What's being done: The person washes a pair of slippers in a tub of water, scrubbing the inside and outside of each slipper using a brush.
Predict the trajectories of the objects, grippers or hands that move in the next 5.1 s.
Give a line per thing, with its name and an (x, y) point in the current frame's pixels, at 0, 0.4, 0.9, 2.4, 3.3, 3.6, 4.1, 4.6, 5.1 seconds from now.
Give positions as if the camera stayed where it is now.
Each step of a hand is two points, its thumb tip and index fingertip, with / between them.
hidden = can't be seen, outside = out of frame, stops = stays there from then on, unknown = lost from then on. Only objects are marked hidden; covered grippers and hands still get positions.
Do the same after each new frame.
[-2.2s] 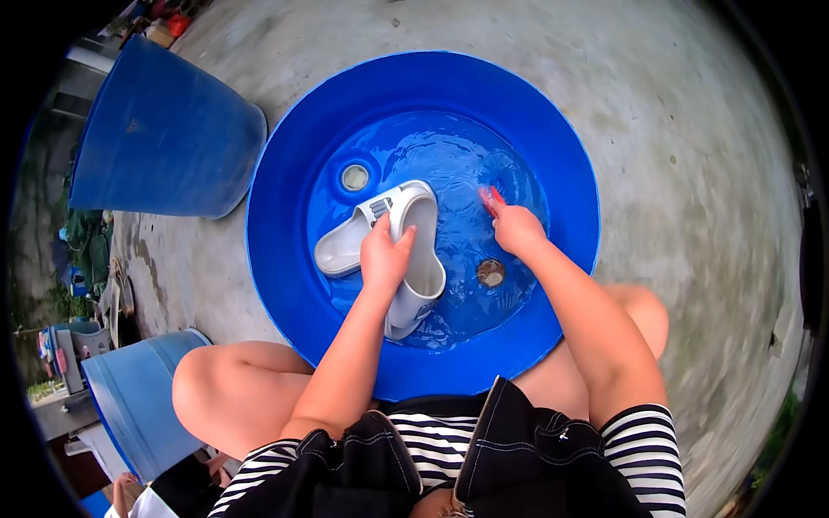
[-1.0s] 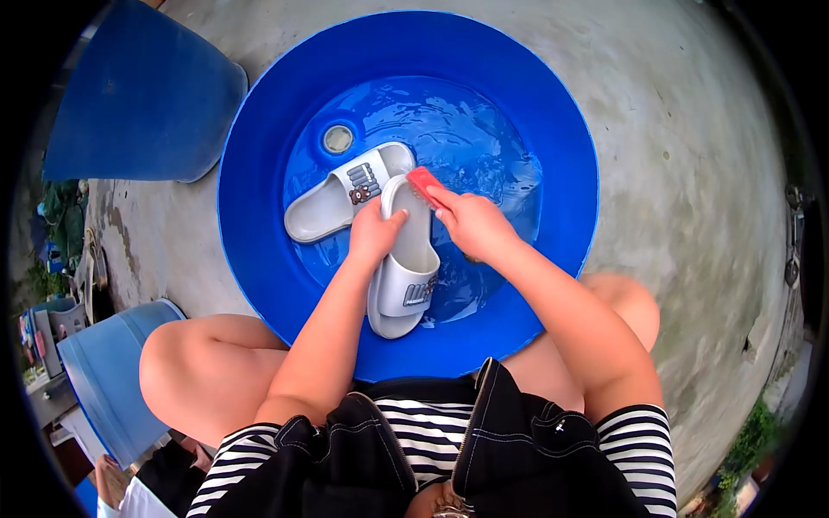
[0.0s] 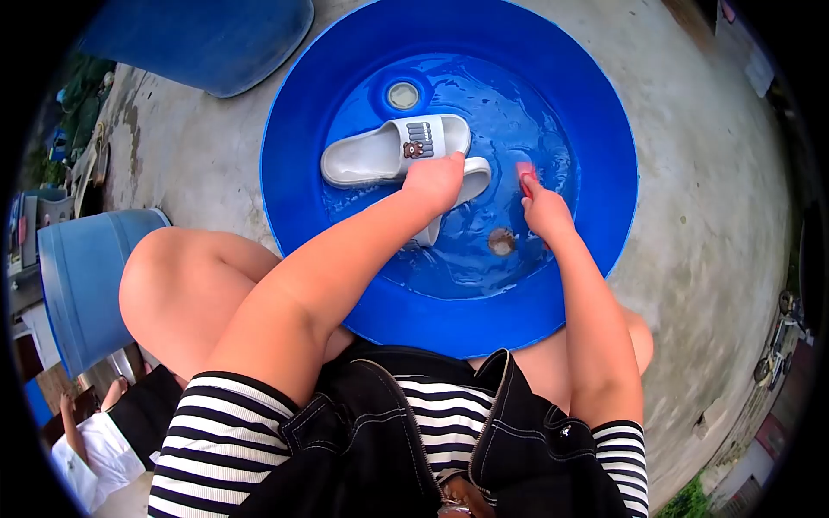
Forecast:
white slipper with bear design: (449, 197) (405, 192) (417, 187) (457, 247) (434, 197) (440, 194) (444, 196) (445, 194) (449, 191)
red scrub brush: (530, 186) (512, 173) (521, 218) (484, 209) (460, 149) (460, 162) (468, 147) (472, 144) (481, 153)
left hand: (458, 184)/(449, 168) (457, 190)/(461, 174) (473, 185)/(473, 161) (467, 195)/(447, 191) (438, 129)/(423, 139) (439, 122)/(428, 136) stops
right hand: (525, 199)/(526, 176) (505, 193)/(504, 164) (174, 474)/(210, 452) (479, 220)/(481, 189) (454, 159)/(454, 130) (454, 174)/(454, 147) (460, 157)/(461, 130) (467, 144)/(472, 124) (475, 157)/(481, 138)

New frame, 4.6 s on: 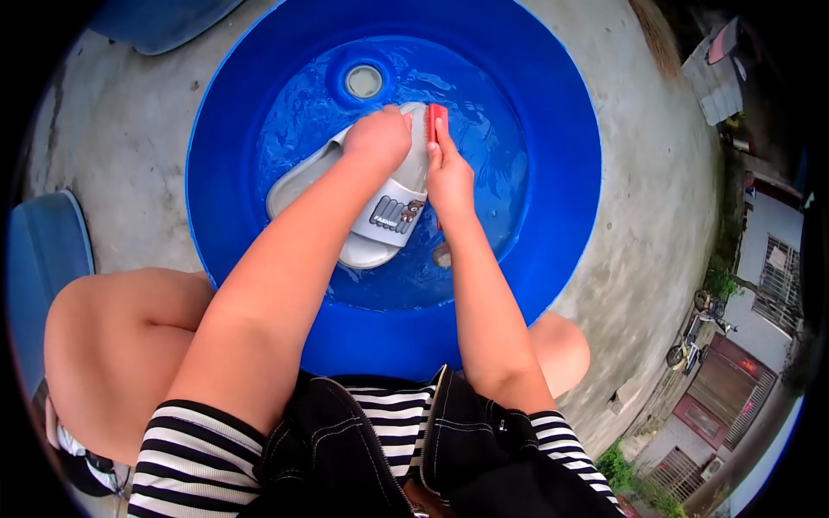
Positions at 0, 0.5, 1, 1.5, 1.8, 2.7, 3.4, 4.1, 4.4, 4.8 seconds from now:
white slipper with bear design: (398, 193) (401, 189) (402, 189) (405, 186) (402, 189) (407, 185) (375, 175) (368, 168) (375, 174) (384, 179)
red scrub brush: (438, 144) (445, 154) (440, 173) (460, 144) (432, 117) (432, 96) (426, 145) (427, 156) (424, 162) (428, 147)
left hand: (407, 115)/(385, 124) (410, 112)/(389, 121) (412, 112)/(392, 121) (416, 114)/(392, 123) (414, 124)/(388, 119) (414, 125)/(388, 118) (401, 114)/(373, 110) (394, 104)/(367, 104) (398, 107)/(371, 108) (402, 107)/(381, 116)
right hand: (433, 144)/(440, 120) (438, 159)/(445, 137) (433, 176)/(442, 147) (460, 138)/(464, 119) (429, 122)/(428, 101) (427, 104)/(431, 82) (413, 166)/(422, 134) (421, 173)/(417, 143) (417, 184)/(411, 158) (421, 167)/(418, 141)

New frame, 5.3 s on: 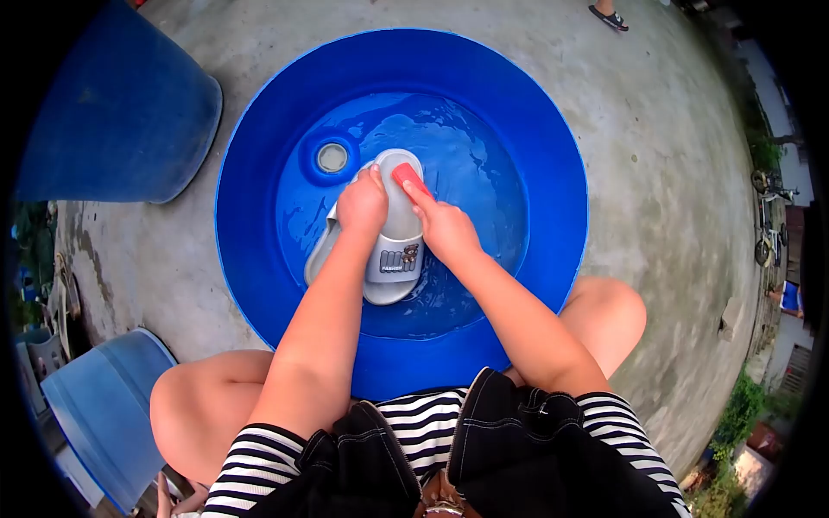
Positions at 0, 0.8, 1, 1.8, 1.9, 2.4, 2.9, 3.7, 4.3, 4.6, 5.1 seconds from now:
white slipper with bear design: (396, 229) (395, 228) (398, 214) (382, 191) (372, 179) (376, 190) (378, 188) (376, 186) (385, 183) (439, 180) (439, 180)
red scrub brush: (416, 189) (429, 181) (446, 195) (465, 186) (466, 180) (448, 249) (428, 236) (406, 226) (422, 233) (429, 238) (441, 246)
left hand: (373, 167)/(369, 181) (371, 169)/(365, 181) (369, 151)/(369, 167) (354, 187)/(368, 187) (340, 175)/(354, 179) (339, 182)/(348, 198) (338, 181)/(338, 189) (342, 182)/(344, 192) (379, 130)/(347, 131) (688, 233)/(696, 210) (653, 293)/(667, 274)
right hand: (416, 210)/(407, 186) (421, 197)/(437, 168) (439, 208)/(458, 184) (461, 203)/(480, 164) (469, 202)/(484, 160) (469, 279)/(459, 246) (439, 268)/(424, 238) (409, 252)/(400, 226) (342, 390)/(328, 397) (339, 371)/(322, 371) (411, 325)/(396, 313)

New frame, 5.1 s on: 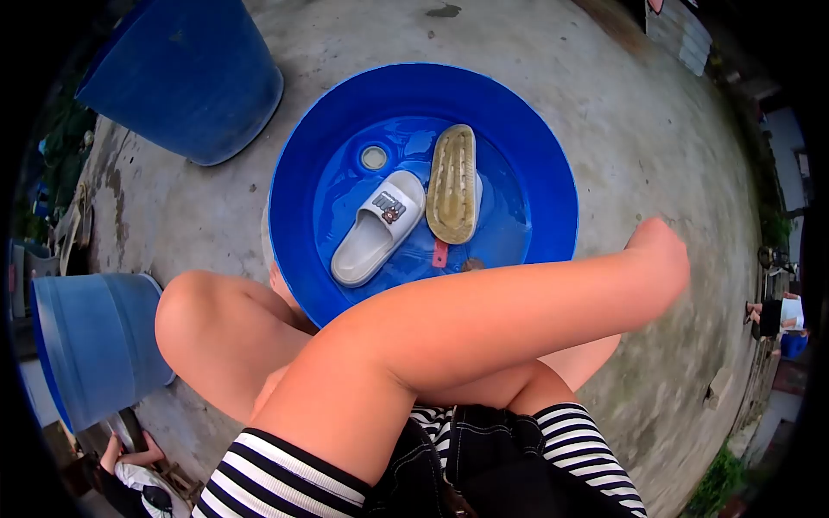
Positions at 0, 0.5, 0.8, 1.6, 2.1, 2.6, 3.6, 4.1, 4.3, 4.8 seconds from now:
white slipper with bear design: (455, 184) (455, 184) (455, 184) (455, 184) (455, 184) (455, 184) (442, 180) (430, 166) (448, 186) (459, 203)
red scrub brush: (442, 249) (442, 249) (442, 249) (442, 249) (442, 249) (442, 249) (459, 222) (510, 202) (510, 157) (497, 142)
left hand: (627, 301)/(642, 288) (637, 322)/(645, 320) (630, 309)/(641, 309) (414, 162)/(395, 155) (479, 176)/(469, 162) (486, 109)/(462, 121) (437, 217)/(431, 210) (403, 164)/(400, 143) (448, 166)/(435, 150) (458, 178)/(451, 163)
right hand: (407, 281)/(396, 275) (347, 324)/(340, 321) (306, 387)/(302, 392) (354, 412)/(331, 413) (340, 360)/(342, 352) (360, 278)/(353, 281) (446, 227)/(455, 230) (517, 240)/(517, 235) (511, 196)/(514, 187) (494, 170)/(502, 134)

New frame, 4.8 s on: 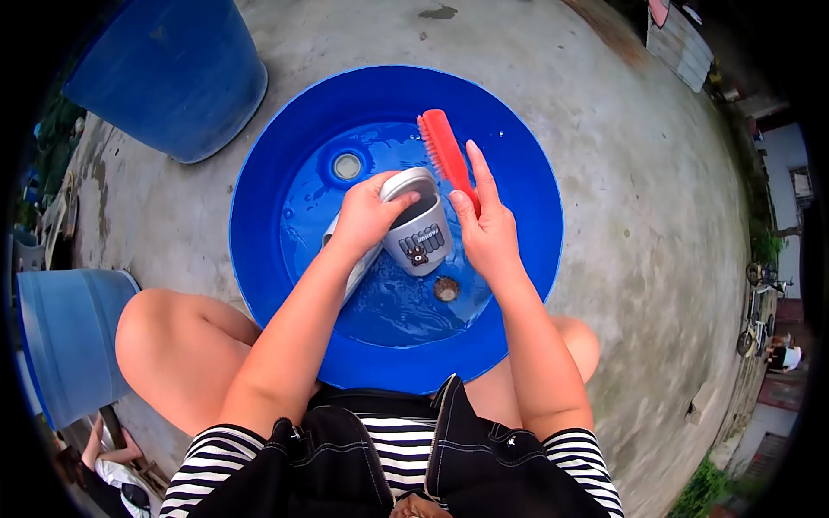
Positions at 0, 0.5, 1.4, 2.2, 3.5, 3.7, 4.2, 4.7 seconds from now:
white slipper with bear design: (416, 223) (428, 212) (442, 212) (393, 242) (355, 251) stops
red scrub brush: (452, 164) (447, 159) (476, 155) (418, 206) (399, 232) (384, 216) (389, 209) (403, 185)
left hand: (418, 196)/(413, 179) (431, 192)/(429, 171) (438, 214)/(425, 177) (399, 225)/(350, 188) (343, 230)/(345, 210) (338, 228)/(340, 208) stops
right hand: (453, 191)/(466, 153) (457, 189)/(455, 159) (480, 179)/(483, 154) (423, 229)/(422, 207) (408, 263)/(396, 241) (400, 244)/(383, 223) (407, 234)/(397, 213) (409, 202)/(409, 186)

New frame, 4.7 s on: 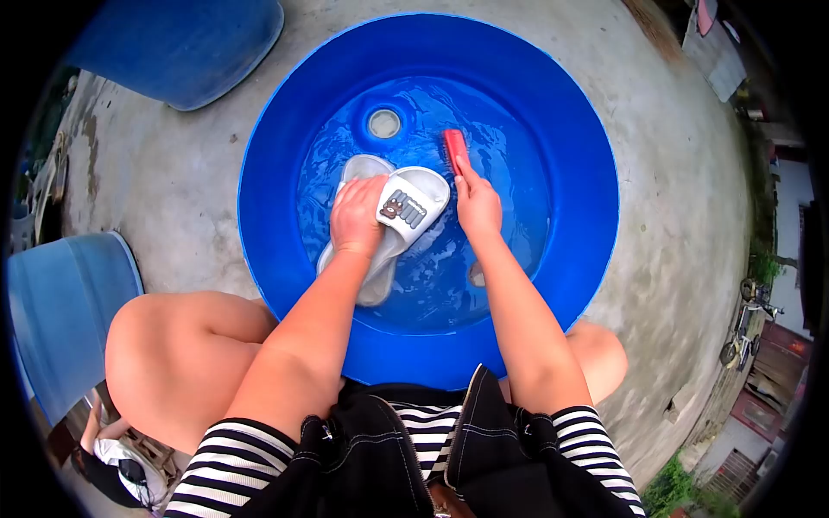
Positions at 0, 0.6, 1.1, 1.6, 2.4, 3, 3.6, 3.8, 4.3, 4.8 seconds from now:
white slipper with bear design: (396, 223) (391, 223) (401, 216) (415, 216) (425, 211) (450, 225) (436, 221) (427, 209) (473, 223) (435, 190)
red scrub brush: (459, 161) (437, 193) (505, 207) (491, 242) (468, 238) (481, 218) (469, 231) (468, 231) (494, 206) (465, 227)
left hand: (379, 197)/(386, 178) (375, 200)/(383, 178) (383, 188)/(389, 157) (394, 192)/(366, 175) (421, 185)/(374, 145) (443, 201)/(401, 150) (428, 196)/(386, 148) (418, 183)/(376, 140) (475, 215)/(469, 194) (410, 158)/(449, 170)
right hand: (460, 178)/(460, 160) (440, 219)/(437, 196) (503, 231)/(504, 201) (501, 272)/(490, 239) (480, 262)/(471, 230) (483, 245)/(477, 213) (473, 254)/(468, 220) (475, 259)/(468, 225) (491, 223)/(497, 189) (480, 264)/(475, 234)

